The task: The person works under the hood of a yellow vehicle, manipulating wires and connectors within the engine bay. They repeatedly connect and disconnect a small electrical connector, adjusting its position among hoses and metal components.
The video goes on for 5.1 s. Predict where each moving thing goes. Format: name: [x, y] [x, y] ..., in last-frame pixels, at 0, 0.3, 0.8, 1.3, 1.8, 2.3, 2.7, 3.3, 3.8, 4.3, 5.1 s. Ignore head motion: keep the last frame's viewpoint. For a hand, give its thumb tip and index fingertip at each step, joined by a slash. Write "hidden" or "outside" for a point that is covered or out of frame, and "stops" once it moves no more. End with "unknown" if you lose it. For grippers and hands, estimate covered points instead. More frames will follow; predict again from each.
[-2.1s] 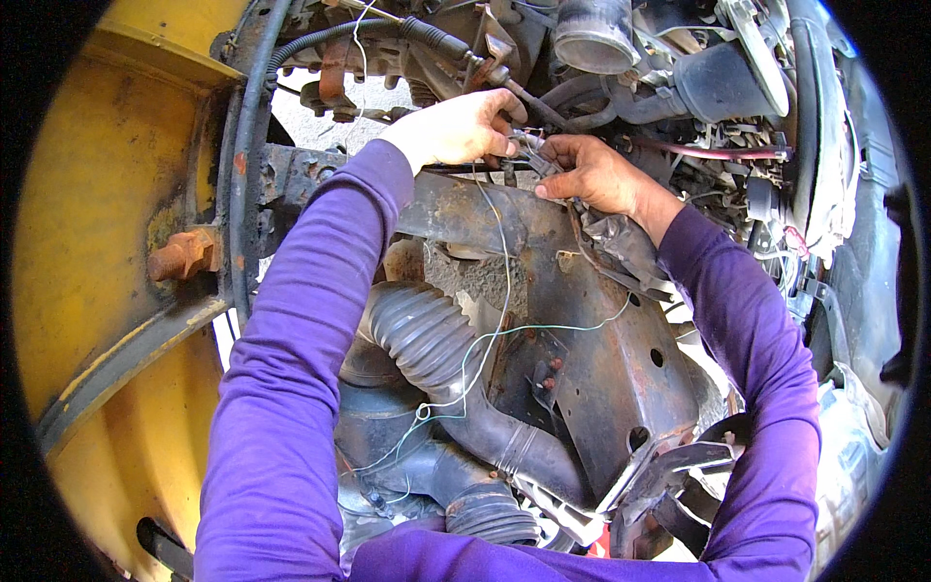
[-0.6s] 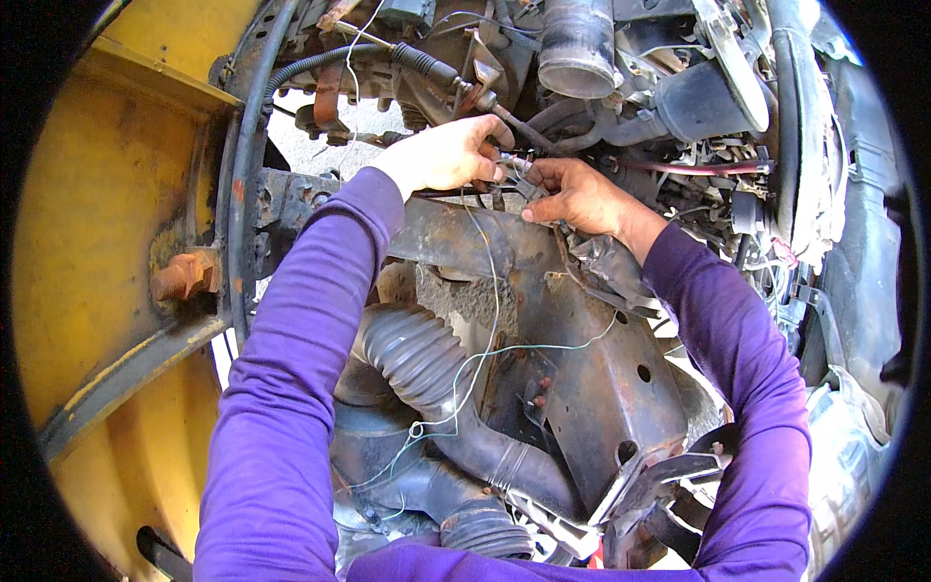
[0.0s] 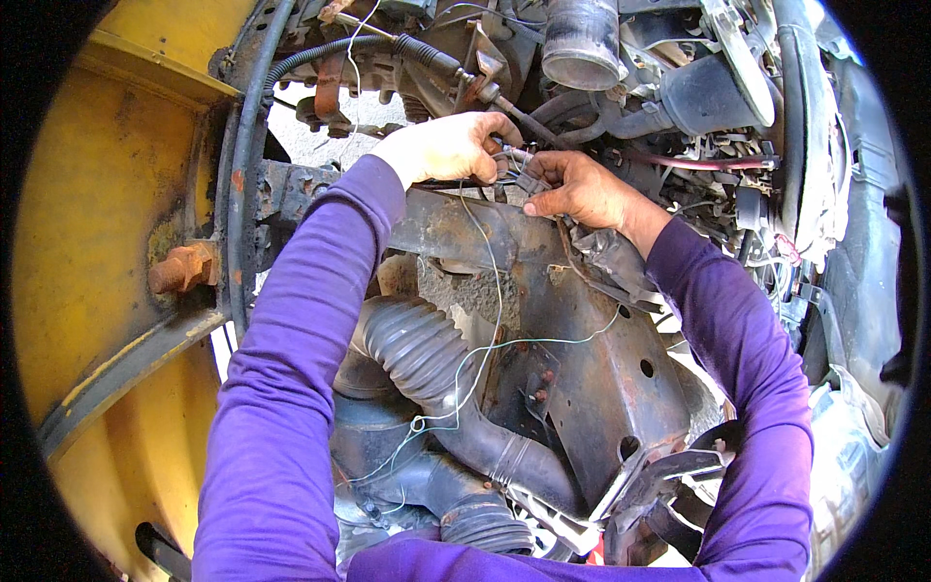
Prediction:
black cable with plug and thin white wire: [480, 175] [482, 174] [483, 175] [482, 173] [479, 174] [481, 174] [481, 174] [483, 174] [480, 173] [484, 164] [497, 161]
left hand: [488, 179]/[516, 149] [496, 176]/[516, 143] [500, 171]/[519, 140] [502, 170]/[516, 139] [501, 168]/[518, 138] [502, 173]/[519, 141] [495, 173]/[515, 142] [494, 173]/[516, 142] [494, 170]/[514, 139] [513, 149]/[510, 151] [511, 153]/[507, 148]
right hand: [526, 211]/[516, 188] [528, 211]/[520, 188] [528, 210]/[526, 191] [527, 185]/[535, 172] [525, 169]/[525, 158] [528, 170]/[525, 157] [531, 166]/[526, 155] [532, 185]/[536, 170] [529, 187]/[530, 166] [527, 184]/[524, 189] [527, 178]/[516, 183]

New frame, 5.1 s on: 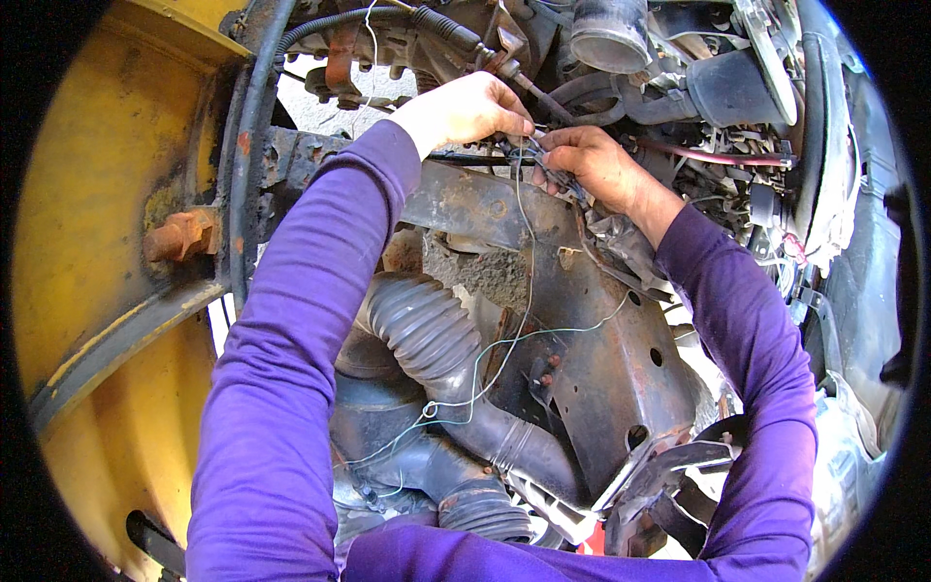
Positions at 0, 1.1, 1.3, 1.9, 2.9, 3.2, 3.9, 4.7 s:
wiring harness end with small connector: [538, 154] [551, 161] [545, 154] [550, 151] [546, 151] [545, 146] [541, 149] [562, 156]
left hand: [528, 132]/[523, 128] [514, 117]/[508, 115] [505, 111]/[504, 109] [532, 171]/[533, 140] [527, 170]/[525, 144] [531, 156]/[526, 140] [521, 163]/[524, 154] [525, 159]/[540, 136]
right hand: [543, 159]/[530, 163] [552, 157]/[541, 162] [551, 150]/[539, 151] [548, 146]/[539, 150] [547, 156]/[542, 156] [541, 156]/[539, 156] [539, 161]/[530, 157] [588, 178]/[589, 145]

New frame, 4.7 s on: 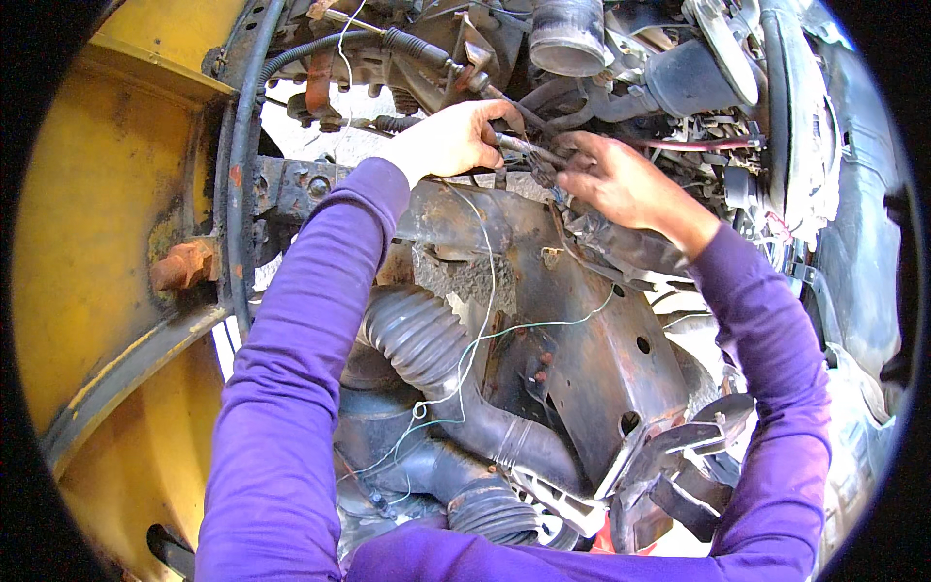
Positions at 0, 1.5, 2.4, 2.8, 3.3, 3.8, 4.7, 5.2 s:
wiring harness end with small connector: [537, 160] [518, 164] [520, 164] [516, 162] [521, 164] [513, 159] [490, 137] hidden
black cable with plug and thin white wire: [492, 141] [475, 151] [477, 157] [472, 155] [479, 156] [467, 152] hidden hidden
left hand: [502, 166]/[515, 143] [486, 156]/[488, 148] [490, 162]/[484, 153] [486, 157]/[480, 151] [493, 159]/[487, 152] [478, 155]/[487, 149] [453, 90]/[454, 81] [322, 212]/[319, 171]
right hand: [563, 179]/[562, 147] [666, 487]/[693, 467] [623, 429]/[646, 412] [628, 412]/[647, 395] [626, 415]/[644, 399] [629, 414]/[645, 399] [615, 411]/[638, 399] [627, 404]/[637, 394]

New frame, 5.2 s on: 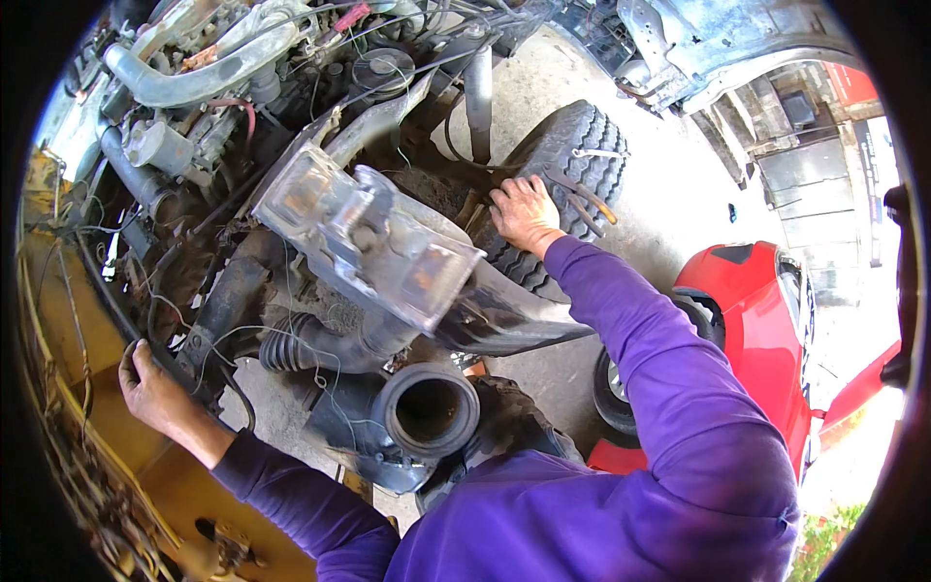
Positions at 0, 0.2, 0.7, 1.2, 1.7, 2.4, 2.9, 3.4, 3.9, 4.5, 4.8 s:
dark metal cutting pliers: [579, 202] [578, 199] [439, 231] [249, 292] [273, 251] stops
left hand: [137, 345]/[139, 340] [147, 414]/[145, 412] [264, 430]/[251, 428] [200, 273]/[198, 270] [233, 250]/[233, 237] [233, 248]/[237, 240] [232, 248]/[236, 240] [232, 248]/[235, 238] [233, 242]/[239, 241] stops
right hand: [497, 212]/[497, 197] [518, 195]/[515, 177] [589, 177]/[594, 163] [262, 332]/[261, 305] [275, 273]/[280, 260] [270, 281]/[275, 260] stops

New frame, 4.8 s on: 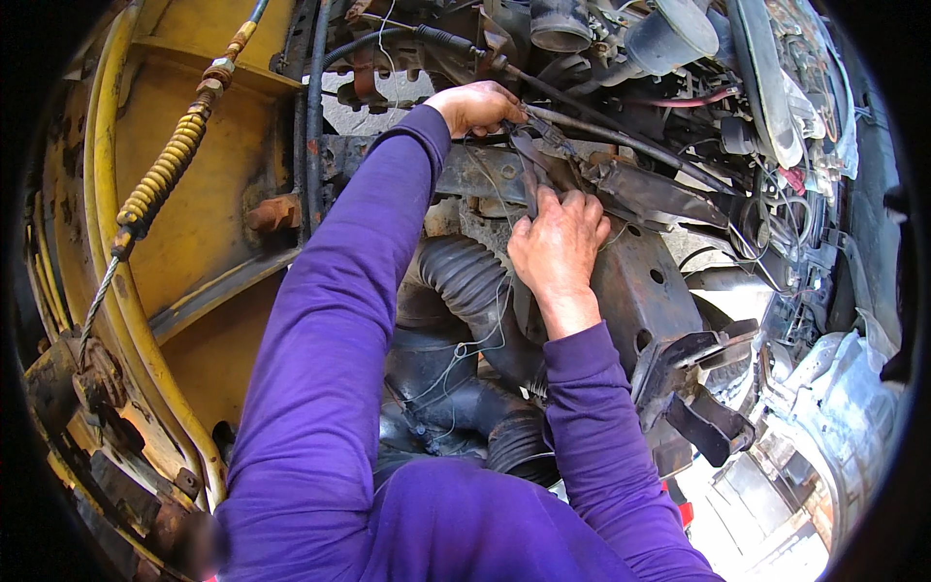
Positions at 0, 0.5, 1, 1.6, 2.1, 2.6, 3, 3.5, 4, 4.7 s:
dark metal cutting pliers: [537, 173] [531, 170] [529, 165] [532, 169] [498, 274] [615, 444] [704, 515] [748, 461] [792, 422] [597, 141]
left hand: [525, 119]/[526, 121] [523, 121]/[522, 120] [523, 122]/[517, 116] [517, 127]/[519, 121] [512, 125]/[497, 121] [437, 192]/[427, 192] [436, 458]/[438, 444] [475, 546]/[478, 543] [479, 375]/[481, 380] [501, 129]/[500, 129]
right hand: [530, 221]/[543, 200] [525, 218]/[539, 199] [522, 209]/[534, 194] [530, 213]/[542, 200] [507, 334]/[521, 314] [594, 493]/[608, 472] [663, 553]/[672, 519] [719, 478]/[727, 457] [767, 451]/[783, 427] [620, 173]/[620, 151]

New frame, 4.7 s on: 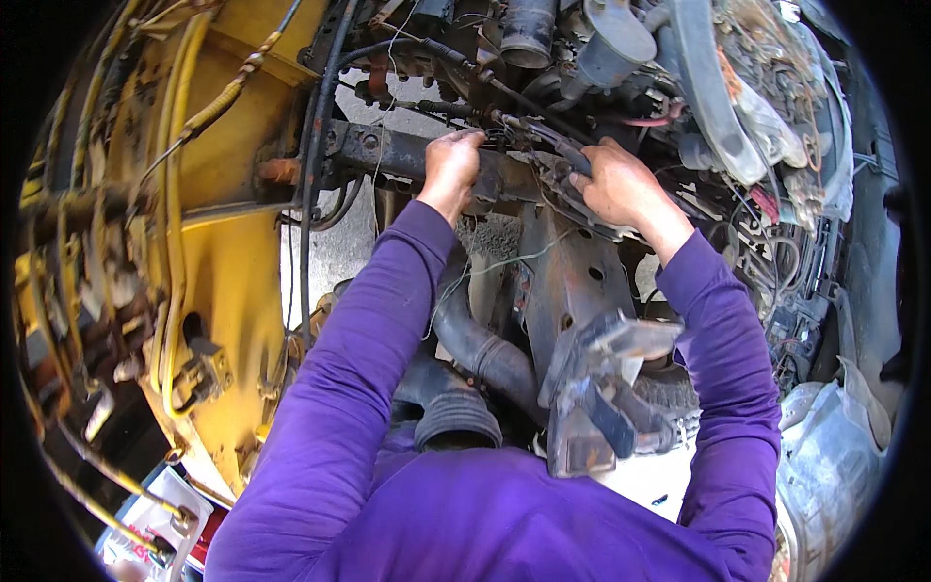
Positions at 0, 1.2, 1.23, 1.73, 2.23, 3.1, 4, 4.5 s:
dark metal cutting pliers: [563, 150] [566, 136] [567, 136] [573, 133] [559, 128] [567, 146] [556, 137] [554, 136]
left hand: [482, 133]/[484, 133] [496, 118]/[489, 117] [495, 117]/[491, 117] [501, 115]/[503, 118] [502, 118]/[505, 121] [507, 127]/[512, 128] [525, 124]/[522, 130] [515, 116]/[514, 123]
right hand: [579, 179]/[586, 161] [587, 163]/[592, 141] [588, 163]/[593, 141] [591, 161]/[595, 141] [563, 150]/[567, 138] [585, 173]/[588, 147] [572, 159]/[575, 144] [570, 158]/[569, 148]

